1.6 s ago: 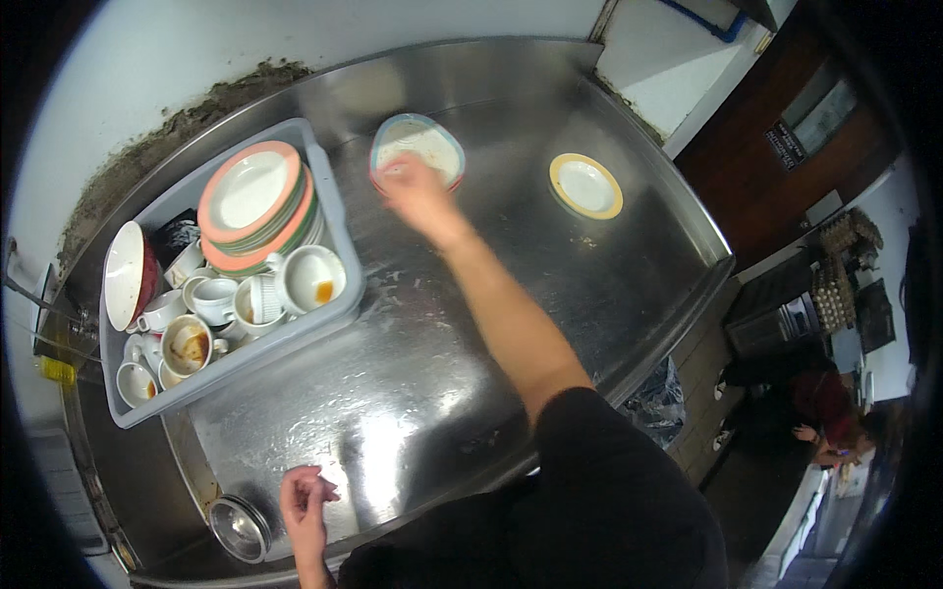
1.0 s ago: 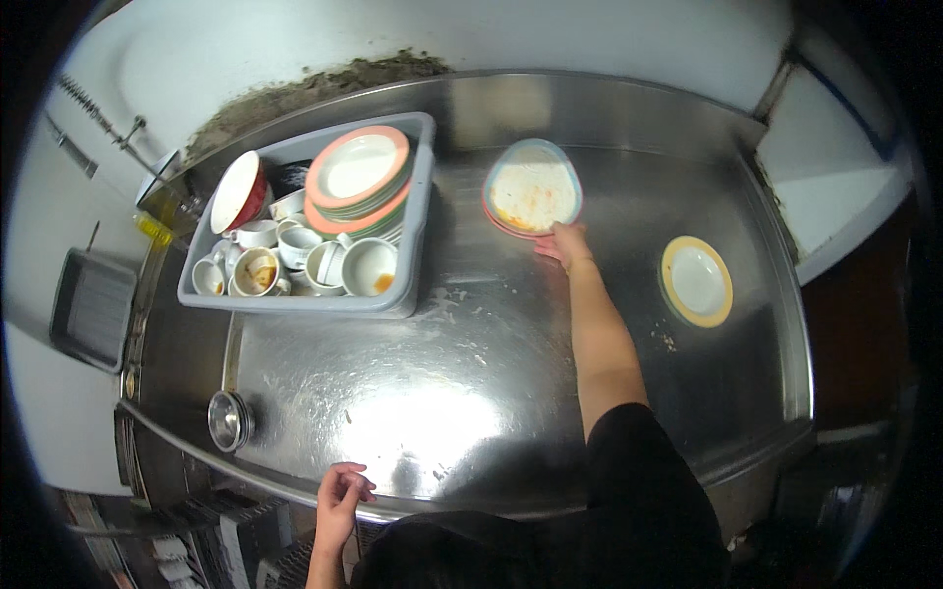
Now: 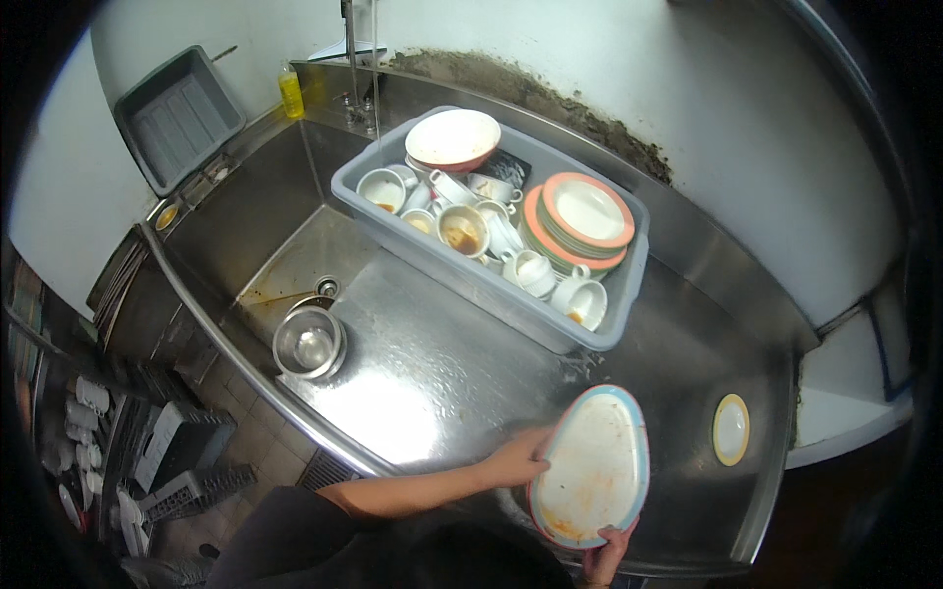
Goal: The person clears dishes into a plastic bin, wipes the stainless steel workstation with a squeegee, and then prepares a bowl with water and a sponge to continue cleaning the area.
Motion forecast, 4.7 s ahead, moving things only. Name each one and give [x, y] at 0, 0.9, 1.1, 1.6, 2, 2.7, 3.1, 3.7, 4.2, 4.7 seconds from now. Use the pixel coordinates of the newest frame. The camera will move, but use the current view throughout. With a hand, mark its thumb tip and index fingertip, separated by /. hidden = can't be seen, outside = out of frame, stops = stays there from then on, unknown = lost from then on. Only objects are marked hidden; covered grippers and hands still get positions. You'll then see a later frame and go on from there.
stack of oval plates with blue rim on top: [591, 465] [539, 191] [541, 191] [512, 172] stops
stack of small steel bowls: [309, 343] [309, 343] [309, 343] [309, 343] [309, 343] [309, 343] [328, 351] [517, 201] [492, 217] [492, 217]
left hand: [547, 462]/[560, 426] [226, 322]/[235, 319] [237, 324]/[244, 322] [260, 328]/[261, 315] [240, 330]/[240, 317] [365, 125]/[371, 129] [449, 67]/[444, 80] [376, 140]/[380, 136] [413, 76]/[415, 84] [265, 286]/[268, 287]
right hand: [605, 532]/[625, 501] [565, 208]/[588, 203] [569, 202]/[582, 203] [427, 157]/[433, 175] [430, 93]/[426, 101] [370, 191]/[375, 184] [349, 354]/[370, 336] [546, 213]/[582, 201] [490, 172]/[518, 152] [426, 57]/[418, 72]

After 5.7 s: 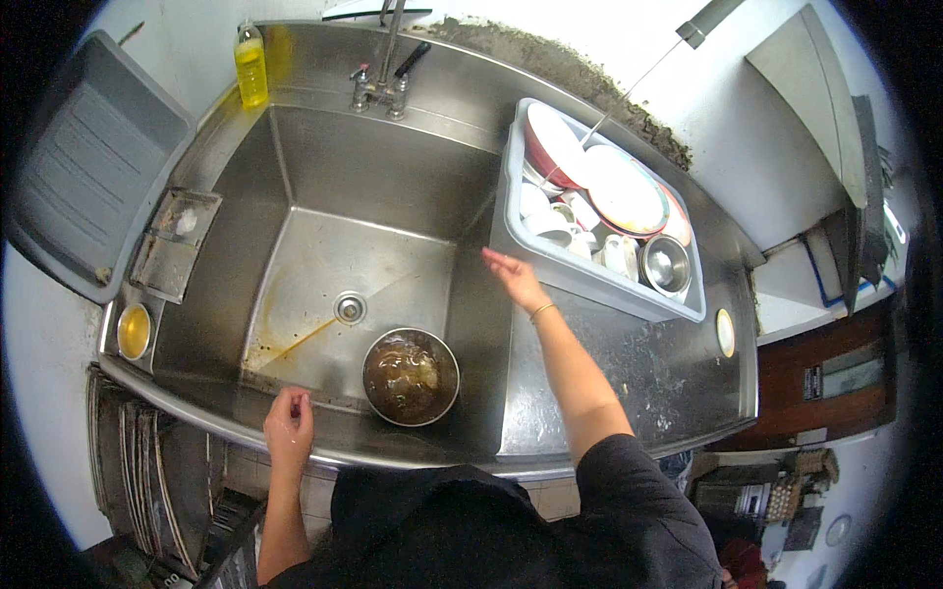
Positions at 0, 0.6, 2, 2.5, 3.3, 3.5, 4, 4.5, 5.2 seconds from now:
gray spray nozzle: [707, 21] [707, 21] [705, 134] [723, 149] [727, 129] [713, 120] [677, 107] [661, 92] [675, 112]
left hand: [304, 398]/[303, 397] [332, 321]/[334, 314] [546, 214]/[533, 204] [546, 213]/[533, 205] [546, 214]/[534, 206] [549, 216]/[536, 208] [549, 215]/[536, 207] [559, 220]/[546, 211] [552, 216]/[540, 207]
right hand: [492, 264]/[485, 251] [453, 165]/[443, 170] [701, 94]/[698, 85] [717, 111]/[716, 112] [729, 86]/[727, 81] [717, 81]/[716, 75] [686, 73]/[689, 64] [670, 54]/[675, 43] [677, 68]/[678, 57]

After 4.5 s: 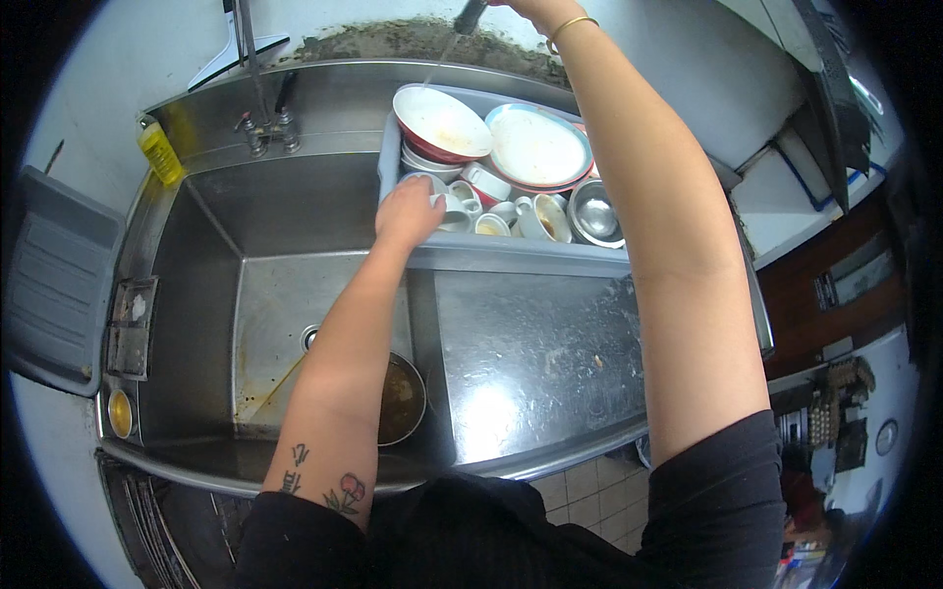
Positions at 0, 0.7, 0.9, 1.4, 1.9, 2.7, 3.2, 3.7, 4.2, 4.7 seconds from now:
gray spray nozzle: [470, 16] [504, 31] [498, 34] [511, 43] [475, 58] [492, 64] [476, 70] [561, 60] [567, 58] [584, 65]
right hand: outside outside outside outside [478, 3]/outside [489, 7]/outside outside [558, 1]/outside [562, 5]/outside [574, 12]/[578, 0]

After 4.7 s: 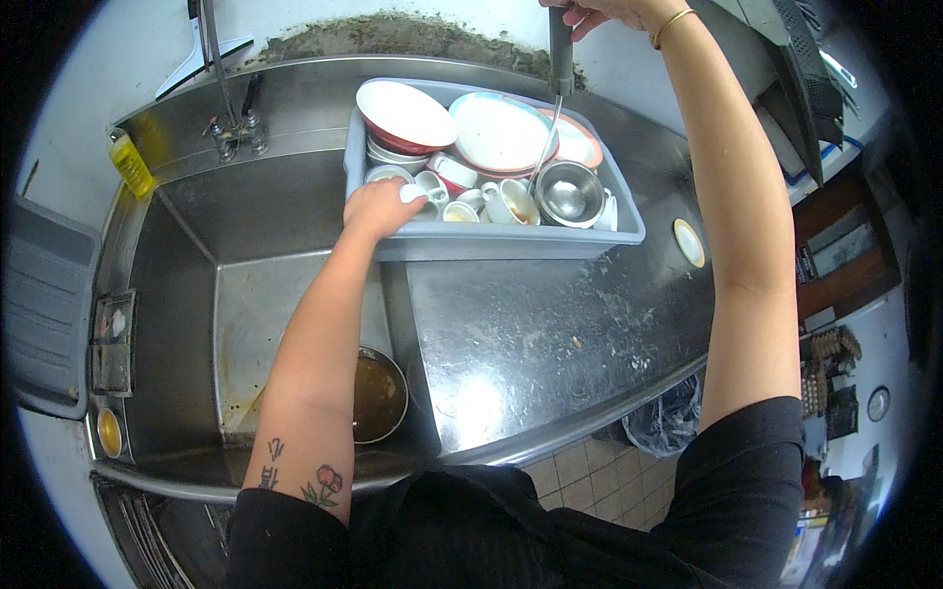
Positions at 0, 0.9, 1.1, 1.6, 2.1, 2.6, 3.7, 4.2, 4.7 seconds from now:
gray spray nozzle: [561, 52] [576, 38] [568, 25] [514, 12] [501, 43] [441, 53] hidden hidden [460, 64]
right hand: outside outside outside outside outside outside [512, 137]/[483, 154] [481, 236]/[499, 216] [486, 244]/[506, 224]

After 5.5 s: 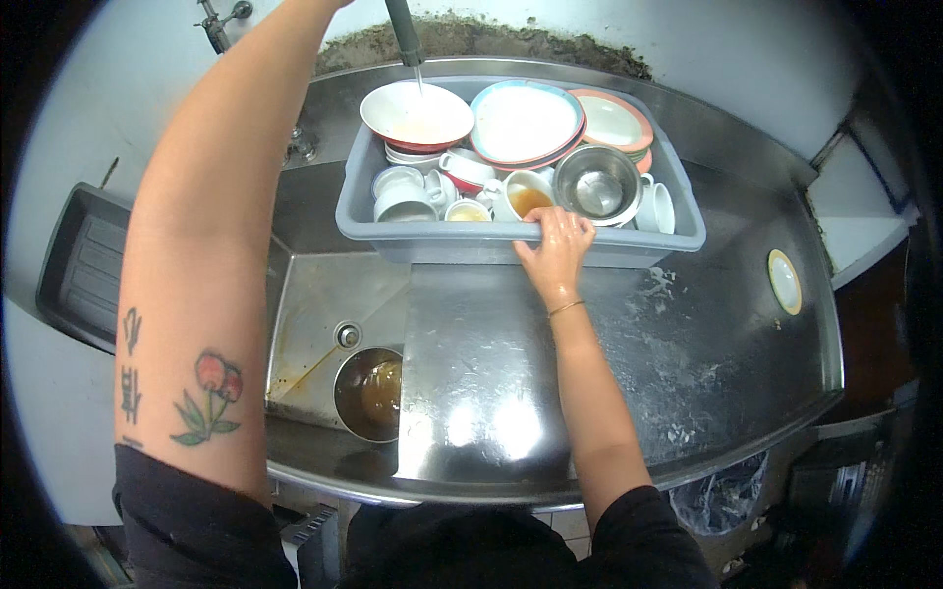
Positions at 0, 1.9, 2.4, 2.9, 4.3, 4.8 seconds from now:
gray spray nozzle: [402, 29] outside outside outside hidden hidden
white squeegee with black handle: [239, 76] [239, 76] [239, 76] [239, 76] [189, 130] [521, 387]
left hand: outside outside [384, 114]/[388, 100] [214, 411]/[215, 404] [211, 423]/[208, 416] [223, 394]/[221, 397]
right hand: [519, 241]/[531, 224] [529, 243]/[542, 220] [397, 211]/[406, 196] [398, 58]/[403, 72] [198, 48]/[207, 53] [468, 365]/[479, 356]

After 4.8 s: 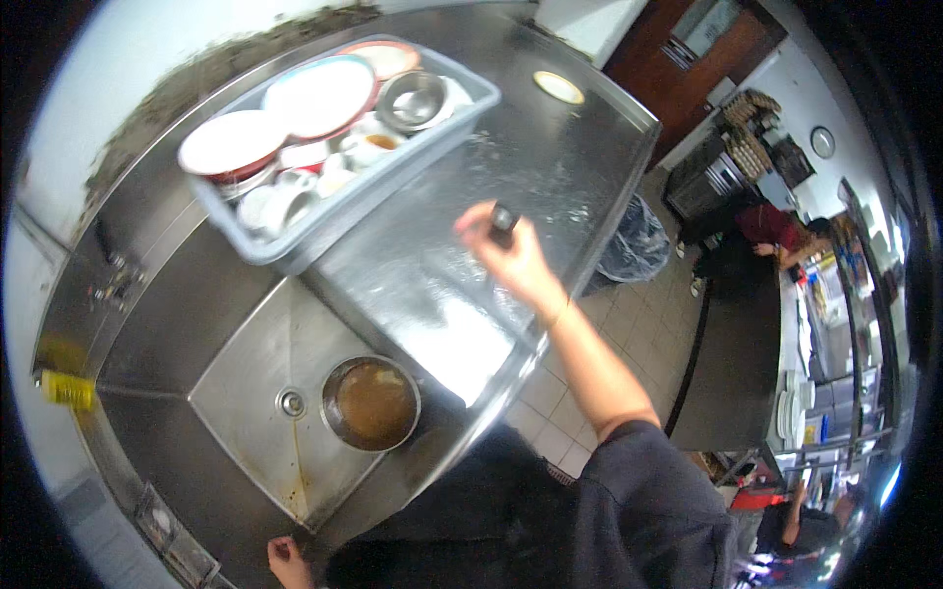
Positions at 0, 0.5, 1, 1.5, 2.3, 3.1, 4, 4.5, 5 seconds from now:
white squeegee with black handle: [504, 224] [565, 188] [334, 400] [575, 159] [518, 150] [441, 221] [416, 341] [553, 111] [548, 124]
left hand: [282, 539]/[284, 544] [338, 541]/[338, 544] [343, 503]/[341, 509] [323, 523]/[314, 531] [385, 505]/[389, 515] [413, 448]/[407, 457] [410, 465]/[398, 462] [357, 516]/[346, 539] [359, 539]/[353, 568]
right hand: [465, 239]/[464, 230] [530, 206]/[526, 197] [296, 456]/[295, 445] [575, 150]/[578, 151] [498, 185]/[495, 181] [395, 271]/[387, 265] [392, 374]/[384, 366] [559, 129]/[564, 130] [530, 155]/[525, 151]

